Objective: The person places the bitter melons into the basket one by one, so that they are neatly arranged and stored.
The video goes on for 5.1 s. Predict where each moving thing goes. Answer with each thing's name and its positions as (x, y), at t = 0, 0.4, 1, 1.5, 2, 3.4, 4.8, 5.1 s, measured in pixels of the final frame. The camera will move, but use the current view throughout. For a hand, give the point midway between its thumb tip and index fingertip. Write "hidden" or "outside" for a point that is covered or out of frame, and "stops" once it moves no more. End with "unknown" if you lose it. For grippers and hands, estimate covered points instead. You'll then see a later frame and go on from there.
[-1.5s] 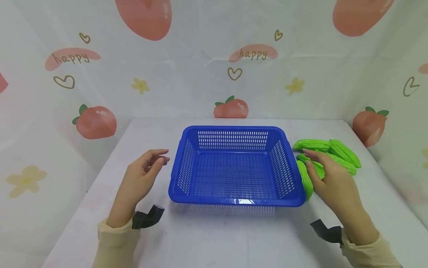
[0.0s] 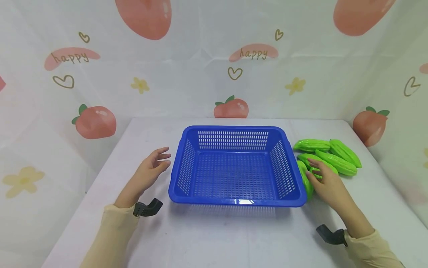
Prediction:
green bitter melon: (305, 179) (305, 179) (305, 179) (305, 179) (305, 179) (305, 178) (311, 169) (319, 159)
right hand: (307, 166) (305, 167) (302, 169) (303, 170) (303, 172) (304, 172) (312, 160) (321, 148)

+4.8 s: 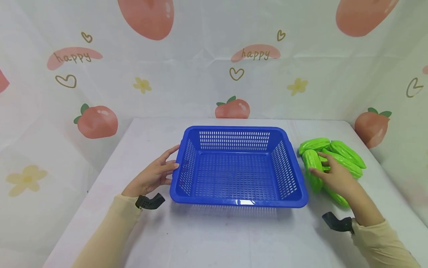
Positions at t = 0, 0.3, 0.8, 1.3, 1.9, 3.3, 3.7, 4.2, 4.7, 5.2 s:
green bitter melon: (313, 170) (321, 160) (308, 141) (280, 133) (255, 140) (220, 158) (214, 160) (207, 162) (204, 162) (202, 163)
right hand: (314, 161) (322, 149) (313, 129) (282, 120) (257, 129) (218, 148) (211, 150) (204, 152) (202, 153) (200, 153)

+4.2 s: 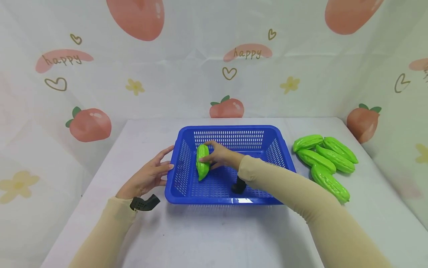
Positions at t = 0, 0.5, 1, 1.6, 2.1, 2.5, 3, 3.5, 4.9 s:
right hand: (199, 153) (197, 153) (195, 154) (193, 155) (193, 155) (193, 154) (194, 154) (194, 154) (210, 151)

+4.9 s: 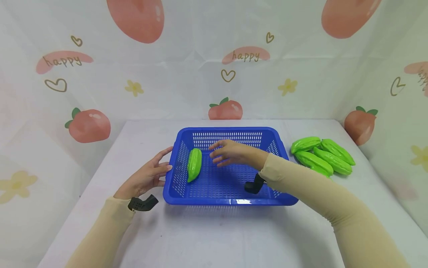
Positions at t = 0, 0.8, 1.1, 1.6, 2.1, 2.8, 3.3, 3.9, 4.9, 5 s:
right hand: (209, 152) (236, 139) (261, 135) (308, 140) (335, 157) (345, 173) (340, 182) (335, 185) (329, 189) (329, 189)

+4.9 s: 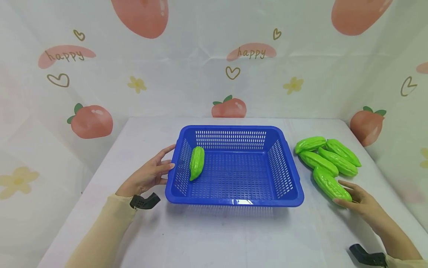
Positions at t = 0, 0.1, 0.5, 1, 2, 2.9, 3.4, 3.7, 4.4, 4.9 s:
green bitter melon: (332, 185) (332, 185) (332, 185) (335, 185) (346, 162) (298, 137) (265, 139) (250, 139) (230, 150) (224, 159)
right hand: (335, 191) (334, 191) (333, 193) (340, 188) (355, 157) (308, 125) (269, 126) (252, 124) (230, 135) (222, 142)

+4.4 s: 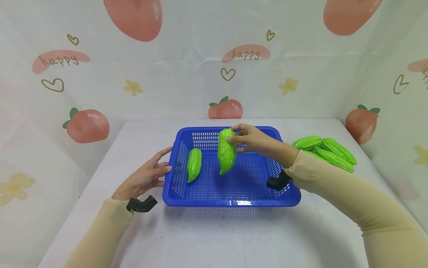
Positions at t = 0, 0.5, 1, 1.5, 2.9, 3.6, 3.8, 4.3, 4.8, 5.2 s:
green bitter melon: (227, 151) (221, 160) (215, 165) (210, 163) stops
right hand: (227, 136) (218, 143) (212, 149) (209, 148) (205, 152) (204, 151) (204, 151) (207, 149) (216, 142) (225, 137)

